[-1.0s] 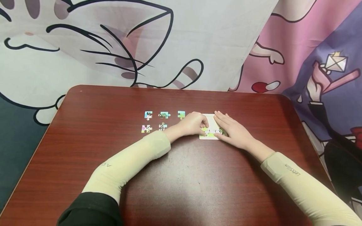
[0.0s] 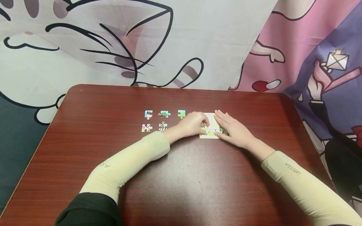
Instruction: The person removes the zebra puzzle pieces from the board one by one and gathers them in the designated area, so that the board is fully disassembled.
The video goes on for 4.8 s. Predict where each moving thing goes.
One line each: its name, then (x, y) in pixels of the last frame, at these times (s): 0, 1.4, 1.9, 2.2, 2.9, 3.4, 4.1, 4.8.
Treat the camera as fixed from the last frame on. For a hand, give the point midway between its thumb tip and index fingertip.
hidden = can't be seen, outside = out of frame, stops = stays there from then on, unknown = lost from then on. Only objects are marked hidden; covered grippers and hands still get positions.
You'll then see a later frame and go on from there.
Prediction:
green zebra puzzle corner piece with black marking: (204, 131) (201, 130) (184, 132) (175, 136) (151, 141) (145, 144) stops
left hand: (207, 130) (202, 124) (184, 127) (175, 132) (150, 136) (144, 139) (144, 139) (152, 133)

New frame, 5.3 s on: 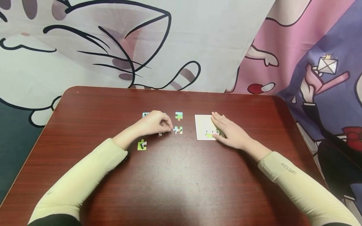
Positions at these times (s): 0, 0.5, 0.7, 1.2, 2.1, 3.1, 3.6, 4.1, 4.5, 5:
left hand: (170, 130) (189, 126) (195, 126) (204, 127) (210, 134) (209, 134) (209, 134) (209, 133) (209, 131) (206, 131)

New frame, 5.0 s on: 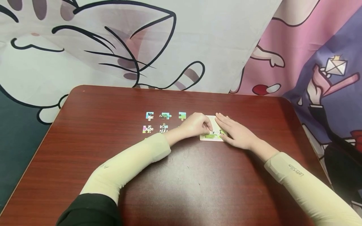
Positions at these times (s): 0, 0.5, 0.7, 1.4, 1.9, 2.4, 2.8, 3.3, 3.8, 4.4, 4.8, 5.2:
zebra puzzle edge piece with legs and grass: (210, 135) (204, 135) (200, 137) (179, 140) (167, 143) (164, 145) stops
left hand: (210, 132) (204, 132) (199, 134) (177, 137) (164, 140) stops

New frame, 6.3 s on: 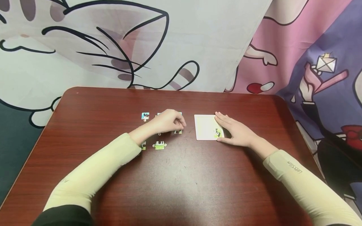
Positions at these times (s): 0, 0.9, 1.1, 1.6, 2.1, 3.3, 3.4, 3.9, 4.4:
zebra puzzle corner piece with leg and grass: (218, 133) (218, 133) (218, 133) (217, 133) (218, 133) (218, 133) (218, 132) (212, 135) (204, 135)
left hand: (183, 128) (205, 125) (208, 126) (213, 127) (215, 129) (217, 128) (217, 128) (213, 130) (204, 131)

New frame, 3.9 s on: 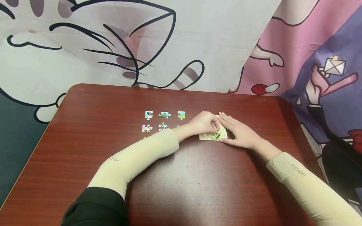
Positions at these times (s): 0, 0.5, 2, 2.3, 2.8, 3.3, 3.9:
zebra puzzle corner piece with leg and grass: (216, 135) (208, 136) (182, 144) stops
left hand: (216, 130) (208, 131) (181, 139) (179, 139) (179, 139) (178, 137) (165, 132)

